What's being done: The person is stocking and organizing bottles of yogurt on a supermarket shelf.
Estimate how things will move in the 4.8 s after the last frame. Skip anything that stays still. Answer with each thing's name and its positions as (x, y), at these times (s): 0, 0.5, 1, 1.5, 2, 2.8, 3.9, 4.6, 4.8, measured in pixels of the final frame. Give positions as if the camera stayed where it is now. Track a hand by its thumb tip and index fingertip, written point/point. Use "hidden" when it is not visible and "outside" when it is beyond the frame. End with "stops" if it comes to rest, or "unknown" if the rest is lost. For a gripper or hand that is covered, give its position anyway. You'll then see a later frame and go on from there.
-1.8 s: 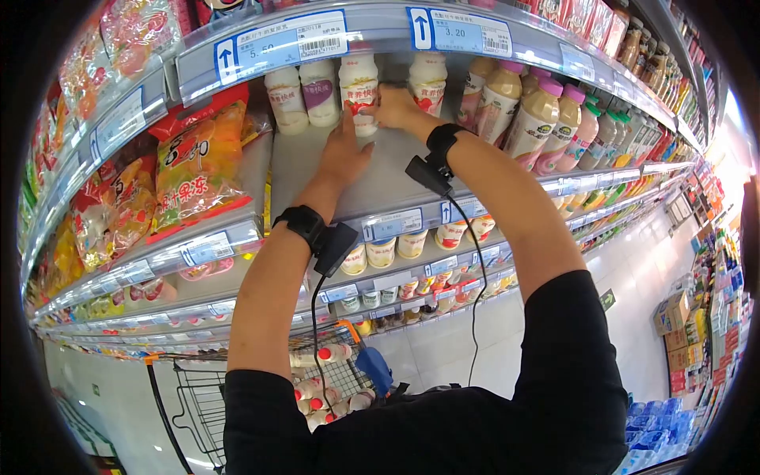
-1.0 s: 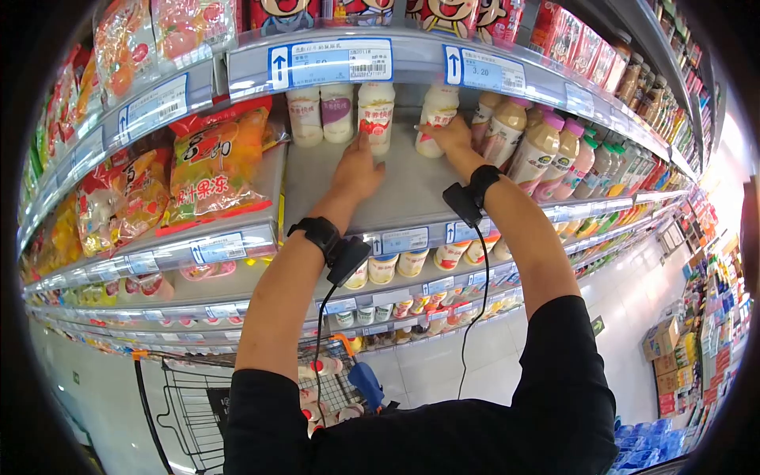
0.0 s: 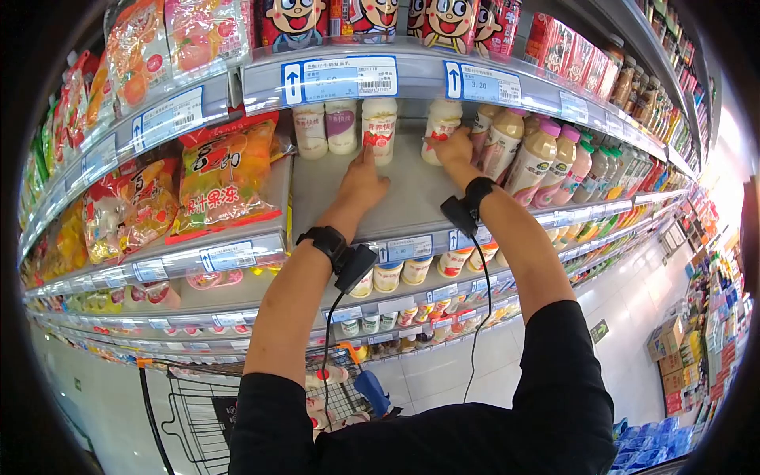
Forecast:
white yogurt bottle with red cap: hidden hidden hidden hidden hidden (322, 441) (339, 428) (297, 433) (315, 437)
left hand: (385, 180)/(364, 142) (384, 180)/(358, 137) (378, 184)/(350, 148) (380, 170)/(369, 162) (388, 376)/(382, 376) (303, 452)/(299, 449) (307, 448)/(308, 444) (319, 437)/(303, 413) (336, 446)/(319, 420)
right hand: (425, 138)/(457, 130) (368, 149)/(391, 136) (364, 133)/(382, 127) (404, 150)/(417, 128) (388, 376)/(383, 366) (330, 442)/(325, 433) (327, 438)/(333, 430) (285, 446)/(288, 430) (307, 442)/(300, 421)

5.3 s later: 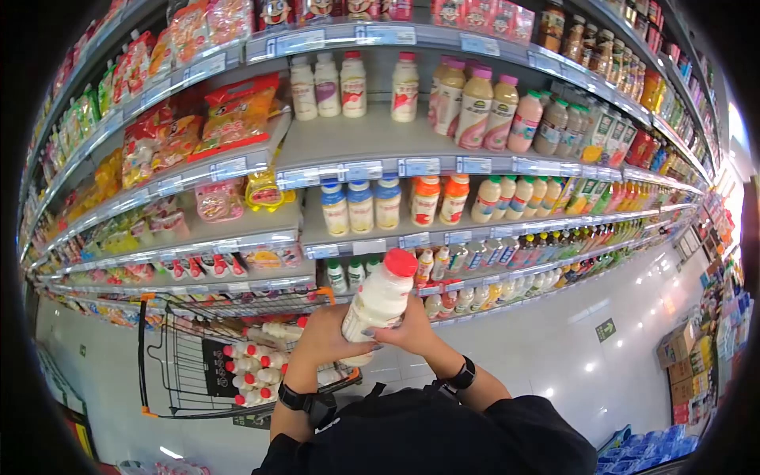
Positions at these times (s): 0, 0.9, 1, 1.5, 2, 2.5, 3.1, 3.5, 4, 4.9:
white yogurt bottle with red cap: (379, 298) (438, 269) (438, 267) (427, 266) (431, 279) (431, 296) (457, 320) (454, 323) (462, 318) (440, 304)
left hand: (374, 346)/(366, 315) (415, 347)/(426, 305) (417, 346)/(426, 302) (395, 342)/(424, 307) (398, 367)/(433, 319) (392, 376)/(436, 337) (394, 367)/(440, 345) (390, 362)/(438, 350) (394, 342)/(443, 347) (389, 313)/(442, 330)
right hand: (370, 334)/(376, 289) (455, 297)/(419, 258) (446, 298)/(424, 257) (437, 302)/(431, 249) (441, 308)/(428, 259) (450, 314)/(419, 278) (503, 321)/(422, 287) (497, 322)/(421, 292) (498, 318)/(435, 290) (463, 298)/(428, 279)

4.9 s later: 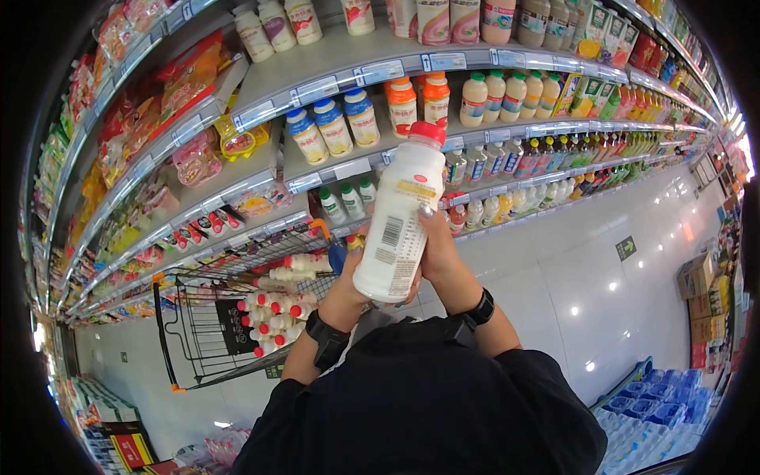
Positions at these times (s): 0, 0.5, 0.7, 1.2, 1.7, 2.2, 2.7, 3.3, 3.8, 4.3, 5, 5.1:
white yogurt bottle with red cap: (400, 216) (359, 220) (346, 213) (332, 149) (315, 163) (284, 42) (323, 3) (322, 8) (320, 8) (319, 8) (326, 12) (325, 12)
left hand: (347, 234)/(412, 248) (328, 226)/(386, 241) (326, 221)/(373, 237) (313, 183)/(349, 183) (296, 181)/(322, 187) (301, 87)/(267, 57) (337, 37)/(319, 29) (331, 31)/(314, 28) (323, 26)/(315, 25) (310, 30)/(302, 20) (317, 32)/(308, 19) (318, 32)/(307, 19)
right hand: (424, 205)/(387, 189) (388, 217)/(343, 190) (369, 219)/(345, 189) (313, 170)/(347, 119) (289, 191)/(304, 148) (282, 70)/(296, 28) (313, 22)/(329, 5) (321, 25)/(341, 13) stops

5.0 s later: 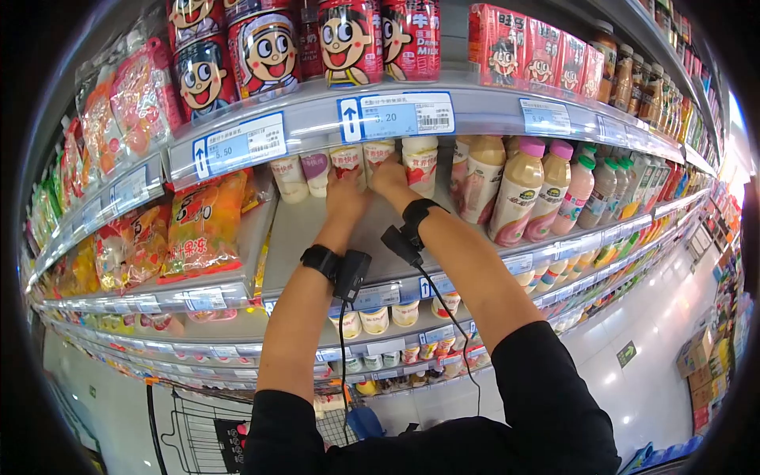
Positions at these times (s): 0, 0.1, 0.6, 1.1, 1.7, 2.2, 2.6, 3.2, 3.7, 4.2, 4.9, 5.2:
milk tea bottle with pink cap: (481, 179) (481, 179) (481, 179) (481, 179) (481, 179) (478, 167) (473, 164) (464, 161) (458, 154) (453, 153) (465, 148) (480, 123)
left hand: (370, 192)/(359, 168) (371, 192)/(358, 168) (369, 192)/(360, 167) (366, 195)/(361, 170) (368, 186)/(358, 170) (467, 151)/(466, 154) (467, 147)/(483, 148) (464, 150)/(478, 149) (461, 150)/(475, 152) (457, 149)/(473, 152) (479, 148)/(495, 157) (491, 150)/(503, 161)
right hand: (369, 166)/(394, 160) (368, 169)/(392, 157) (396, 182)/(401, 189) (401, 193)/(406, 189) (494, 253)/(499, 240) (542, 237)/(574, 211) (537, 237)/(571, 209) stops

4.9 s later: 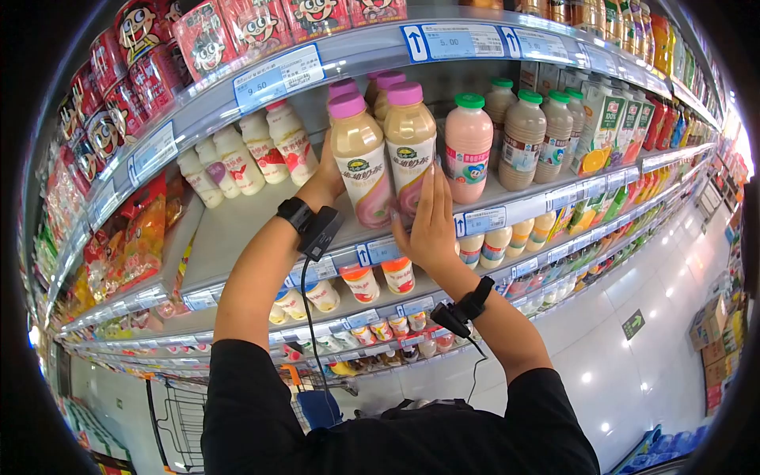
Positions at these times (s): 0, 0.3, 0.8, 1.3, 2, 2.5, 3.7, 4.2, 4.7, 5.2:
milk tea bottle with pink cap: (337, 122) (346, 92) (344, 140) stops
left hand: (339, 120)/(367, 123) (350, 118)/(376, 126) (300, 138)/(276, 139) (312, 153)/(284, 144) (313, 147)/(290, 149) (311, 145)/(290, 151) (290, 162)/(278, 162) (276, 399)/(270, 389) (261, 439)/(257, 435) (282, 443)/(280, 435)
right hand: (401, 212)/(432, 172) (402, 213)/(431, 172) (404, 213)/(431, 171) (405, 213)/(430, 173) (406, 213)/(429, 172) (405, 214)/(429, 173) (410, 214)/(426, 177) (329, 398)/(318, 394) (269, 421)/(265, 415) (276, 436)/(269, 430)

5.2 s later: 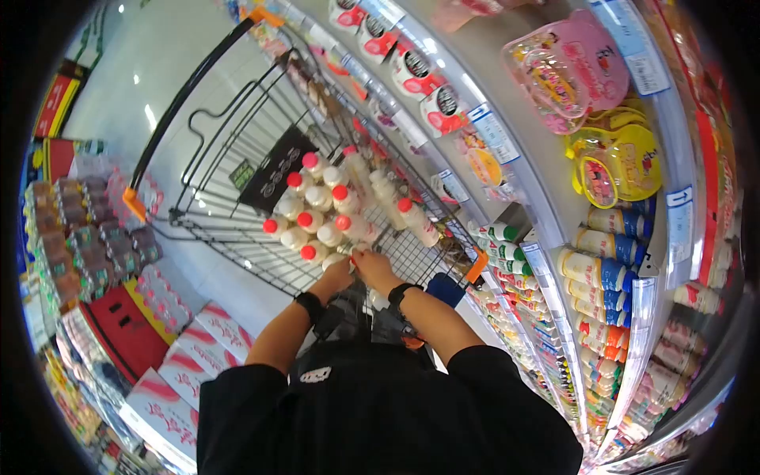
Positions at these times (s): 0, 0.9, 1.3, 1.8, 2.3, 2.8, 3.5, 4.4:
white yogurt bottle with red cap: (360, 251) (397, 288) (507, 344) (608, 397) (623, 413) (625, 418) (614, 422) (604, 426)
left hand: (351, 276)/(352, 260) (377, 317)/(387, 278) (472, 371)/(491, 334) (603, 434)/(620, 403) (612, 455)/(632, 421) (627, 452)/(638, 423) (609, 452)/(625, 425) (583, 468)/(616, 431)
right hand: (359, 270)/(357, 253) (392, 306)/(404, 287) (548, 380)/(554, 361) (576, 439)/(589, 422) (598, 451)/(608, 423) (605, 448)/(601, 433) (595, 451)/(589, 443) (577, 455)/(591, 431)

